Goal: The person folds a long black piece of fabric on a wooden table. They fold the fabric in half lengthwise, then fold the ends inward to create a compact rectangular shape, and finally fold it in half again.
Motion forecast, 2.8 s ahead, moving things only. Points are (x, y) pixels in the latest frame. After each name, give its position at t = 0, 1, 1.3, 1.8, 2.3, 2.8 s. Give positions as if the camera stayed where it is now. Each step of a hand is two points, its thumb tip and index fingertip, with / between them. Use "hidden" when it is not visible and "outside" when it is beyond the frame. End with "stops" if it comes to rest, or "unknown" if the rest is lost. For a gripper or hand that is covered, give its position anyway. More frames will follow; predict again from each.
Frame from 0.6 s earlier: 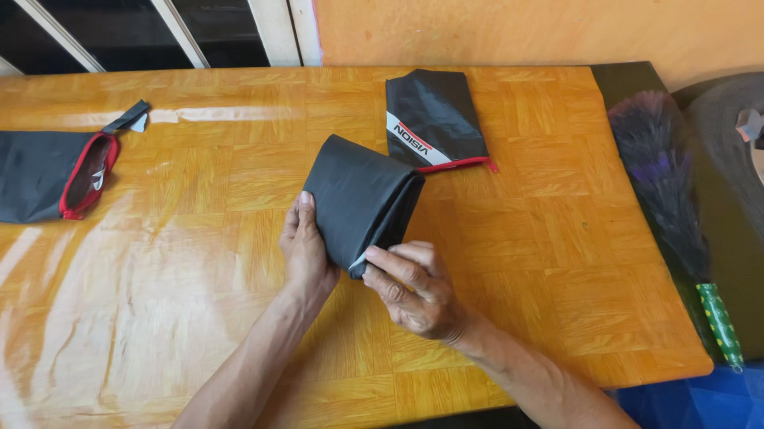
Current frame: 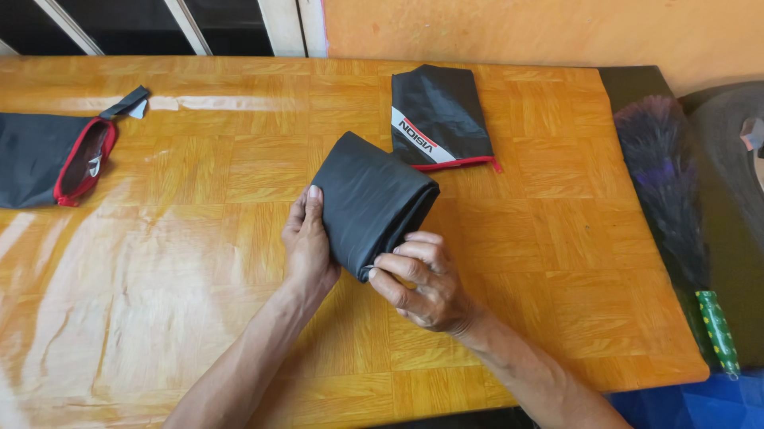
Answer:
right hand: (387, 293)/(367, 279) (378, 273)/(369, 270) (385, 280)/(368, 276) (384, 277)/(368, 282) (381, 280)/(371, 283) (360, 281)/(362, 272)

